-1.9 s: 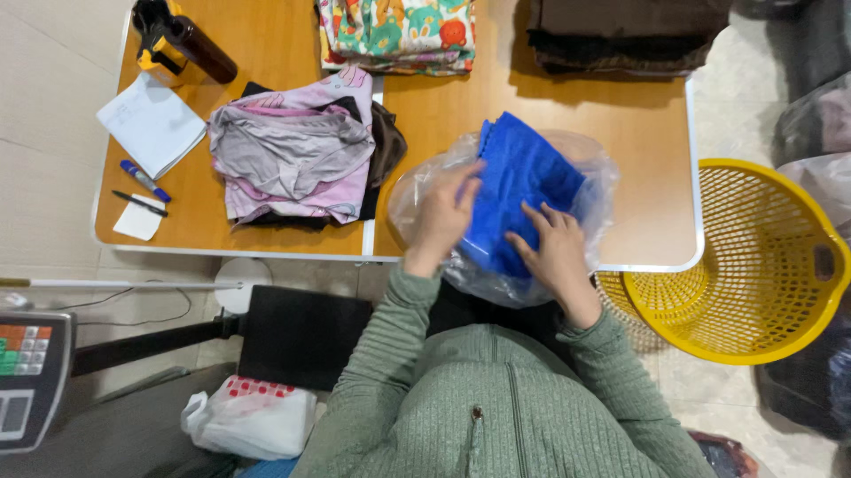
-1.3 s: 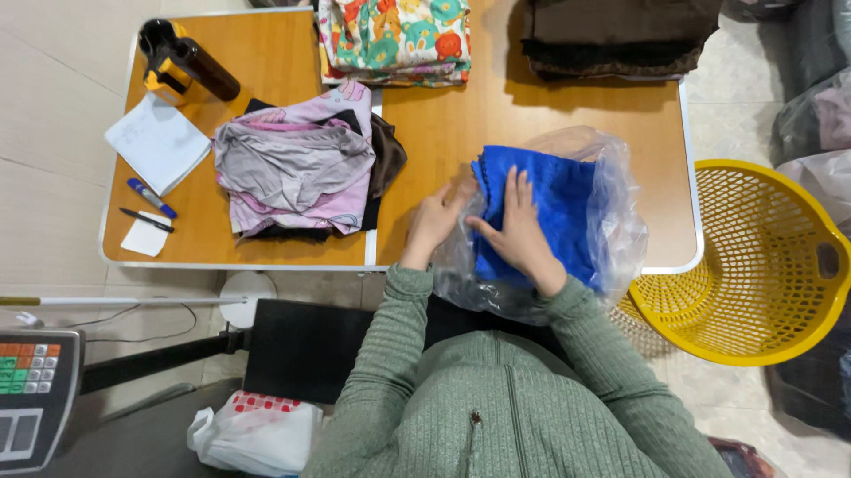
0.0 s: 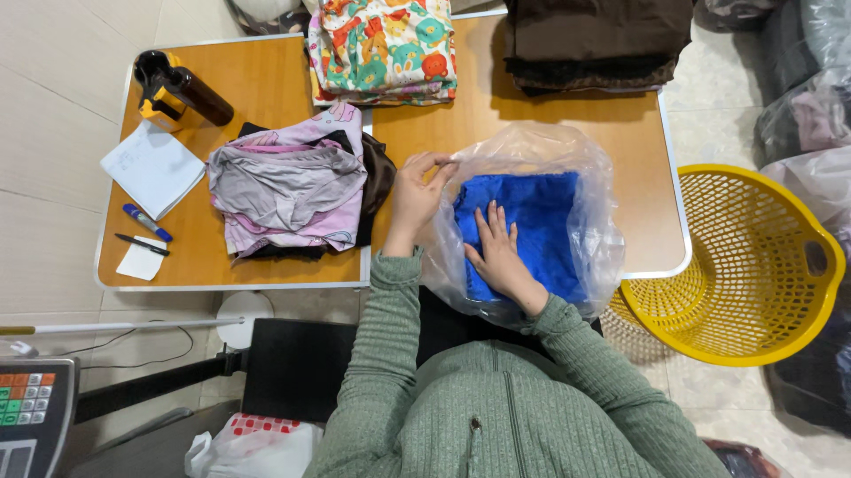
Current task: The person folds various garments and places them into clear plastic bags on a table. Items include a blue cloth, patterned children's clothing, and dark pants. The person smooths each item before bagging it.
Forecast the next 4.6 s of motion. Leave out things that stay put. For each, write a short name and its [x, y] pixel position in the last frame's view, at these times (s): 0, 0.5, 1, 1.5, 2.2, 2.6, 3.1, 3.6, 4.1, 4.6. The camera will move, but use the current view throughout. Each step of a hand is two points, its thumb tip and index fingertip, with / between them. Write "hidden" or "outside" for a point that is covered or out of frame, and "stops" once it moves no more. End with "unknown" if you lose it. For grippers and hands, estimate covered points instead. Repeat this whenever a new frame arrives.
blue folded cloth: [519, 236] [511, 236] [511, 233] [512, 244] [530, 224] [521, 224] [510, 226] [510, 222] [527, 222] [534, 221]
clear plastic bag: [521, 223] [528, 227] [523, 219] [533, 223] [533, 218] [514, 217] [507, 213] [517, 215] [533, 214] [542, 222]
left hand: [453, 168]/[449, 163] [509, 155]/[486, 154] [520, 126]/[524, 101] [565, 122]/[575, 118] [513, 240]/[491, 182] [516, 177]/[507, 155] [500, 180]/[485, 161] [581, 231]/[588, 192] [578, 238]/[576, 198] [582, 275]/[582, 221]
right hand: [465, 249]/[479, 209] [469, 222]/[473, 187] [502, 204]/[512, 175] [511, 208]/[536, 174] [618, 201]/[608, 173] [529, 150]/[537, 95] [513, 116]/[517, 114] [597, 197]/[640, 122] [598, 262]/[679, 207] [631, 279]/[654, 231]

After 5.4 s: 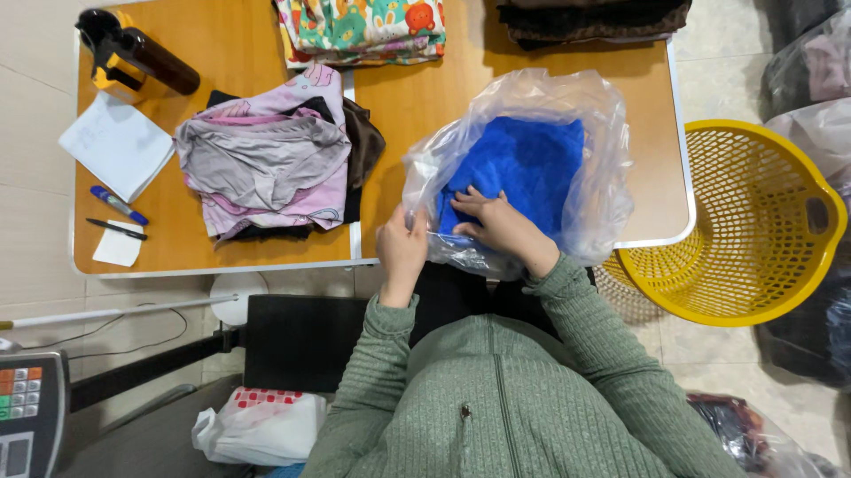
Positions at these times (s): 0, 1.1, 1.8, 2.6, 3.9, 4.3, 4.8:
blue folded cloth: [516, 179] [534, 174] [521, 172] [530, 181] [513, 173] [502, 166] [502, 166]
left hand: [424, 206]/[415, 210] [422, 220]/[418, 212] [459, 213]/[442, 182] [552, 216]/[530, 151] [503, 176]/[493, 134] [455, 140]/[458, 123] [379, 101]/[372, 80]
right hand: [458, 235]/[455, 203] [469, 205]/[465, 183] [448, 230]/[443, 201] [594, 213]/[613, 190] [534, 191]/[550, 149] [500, 156]/[501, 121] [404, 48]/outside

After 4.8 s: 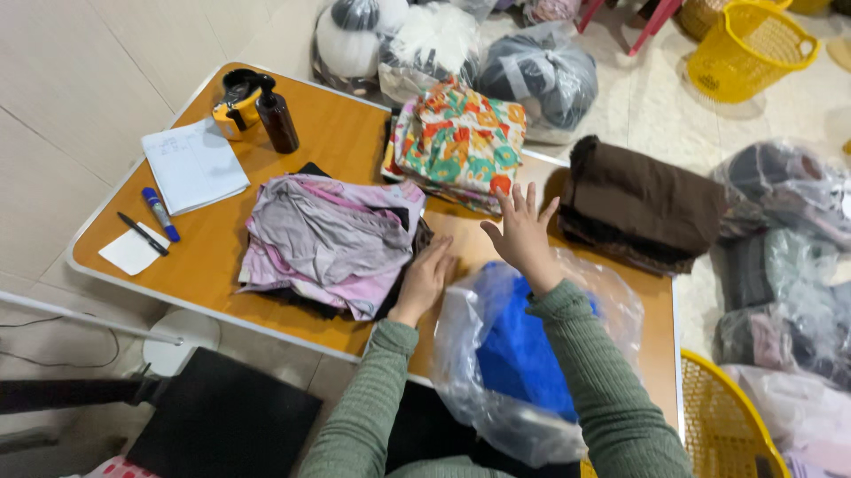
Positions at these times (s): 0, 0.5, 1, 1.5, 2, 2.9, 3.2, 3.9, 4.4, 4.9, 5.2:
orange and green animal-print garment: [460, 139] [460, 137] [461, 131] [467, 145] [487, 184] [492, 172] [497, 164] [573, 223] [556, 347] [547, 344] [533, 351]
stack of folded patterned clothes: [445, 175] [445, 166] [447, 161] [451, 174] [473, 210] [475, 227] stops
left hand: [448, 257]/[448, 238] [447, 268]/[453, 249] [448, 268]/[454, 253] [449, 274]/[457, 256] [464, 241]/[477, 195] [454, 206]/[480, 163] [464, 179]/[470, 170] [533, 218]/[544, 194] [493, 390]/[515, 362] [554, 411]/[569, 377] [599, 383]/[603, 337]
right hand: [483, 226]/[500, 188] [462, 197]/[470, 145] [470, 187]/[471, 145] [488, 190]/[473, 159] [510, 252]/[496, 207] [506, 236]/[516, 182] [539, 198]/[533, 180] [649, 236]/[647, 216] [579, 422]/[572, 384] [540, 433]/[554, 389] [595, 417]/[600, 399]

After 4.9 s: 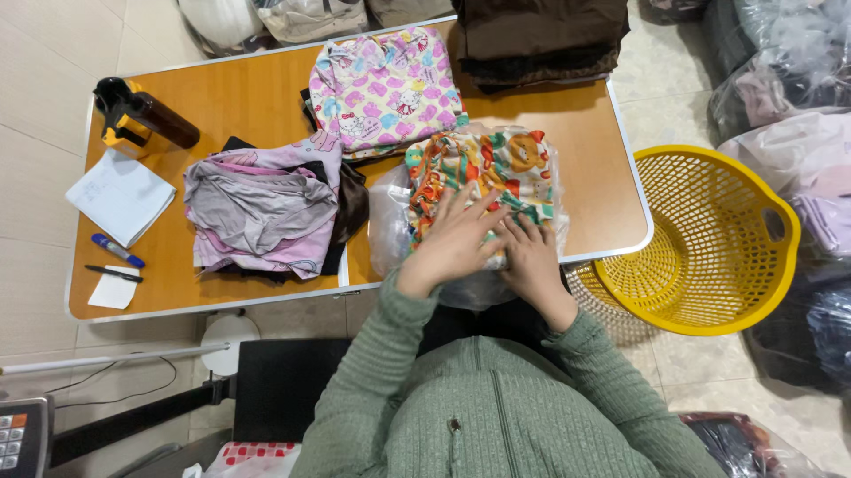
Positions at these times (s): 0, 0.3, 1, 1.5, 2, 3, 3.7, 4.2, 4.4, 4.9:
clear plastic bag: [465, 239] [465, 239] [481, 208] [471, 213] [475, 210] [476, 209] [461, 201] [455, 204] stops
orange and green animal-print garment: [483, 193] [476, 205] [473, 206] [469, 204] [472, 204] [474, 209] [467, 203] [464, 201] [456, 199] [459, 206]
left hand: [498, 241]/[501, 208] [533, 201]/[523, 158] [531, 209]/[526, 182] [482, 191]/[488, 177] [412, 161]/[405, 167] [397, 143]/[397, 150] [417, 149]/[406, 127] [439, 164]/[435, 148] [459, 208]/[431, 172] [502, 238]/[487, 183]
right hand: [505, 270]/[500, 227] [537, 230]/[539, 215] [580, 155]/[582, 161] [495, 213]/[492, 180] [437, 169]/[423, 122] [428, 192]/[431, 164] [412, 177]/[423, 145] [440, 188]/[443, 161] [462, 216]/[476, 177] [533, 221]/[578, 185]

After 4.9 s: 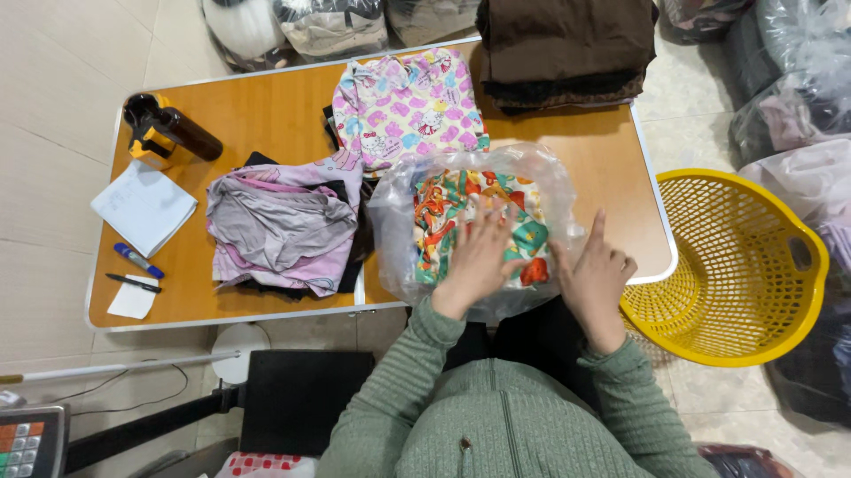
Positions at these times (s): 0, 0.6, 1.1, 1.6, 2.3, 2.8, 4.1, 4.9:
clear plastic bag: [475, 232] [504, 236] [489, 229] [497, 233] [508, 235] [491, 251] stops
orange and green animal-print garment: [480, 228] [498, 233] [488, 229] [496, 228] [506, 232] [501, 232] [496, 252] [493, 254]
left hand: [522, 262]/[509, 207] [546, 287]/[550, 225] [458, 238]/[458, 213] [404, 256]/[404, 230] [438, 263]/[433, 250] [439, 254]/[445, 244] [493, 239]/[480, 209] [439, 178]/[426, 164]
right hand: [554, 247]/[601, 213] [611, 237]/[616, 220] [483, 266]/[467, 237] [473, 279]/[453, 242] [463, 295]/[468, 270] [487, 263]/[504, 217] [484, 232]/[496, 199] [447, 162]/[449, 136]

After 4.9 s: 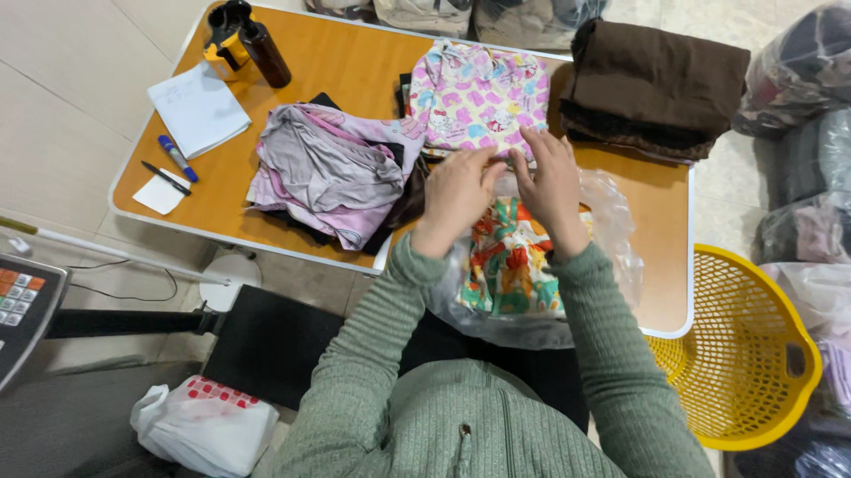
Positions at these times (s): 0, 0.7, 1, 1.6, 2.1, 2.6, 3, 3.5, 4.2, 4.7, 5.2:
pink cartoon-print garment: [479, 97] [482, 93] [484, 81] [484, 88] [482, 84] [485, 91] [489, 82] [488, 92] [527, 112] [538, 252] [538, 257]
left hand: [503, 168]/[493, 151] [450, 165]/[470, 105] [458, 140]/[469, 101] [451, 127]/[468, 88] [453, 112]/[461, 110] [469, 162]/[483, 94] [460, 79]/[476, 66] [452, 115]/[467, 102] [472, 113]/[506, 82] [474, 284]/[507, 270] [579, 281]/[592, 239]
right hand: [513, 156]/[523, 131] [508, 150]/[499, 104] [518, 126]/[509, 106] [526, 130]/[512, 112] [512, 130]/[513, 113] [529, 119]/[521, 104] [541, 69]/[533, 66] [528, 120]/[530, 109] [593, 105]/[585, 94] [572, 325]/[556, 294] [559, 338]/[551, 300]

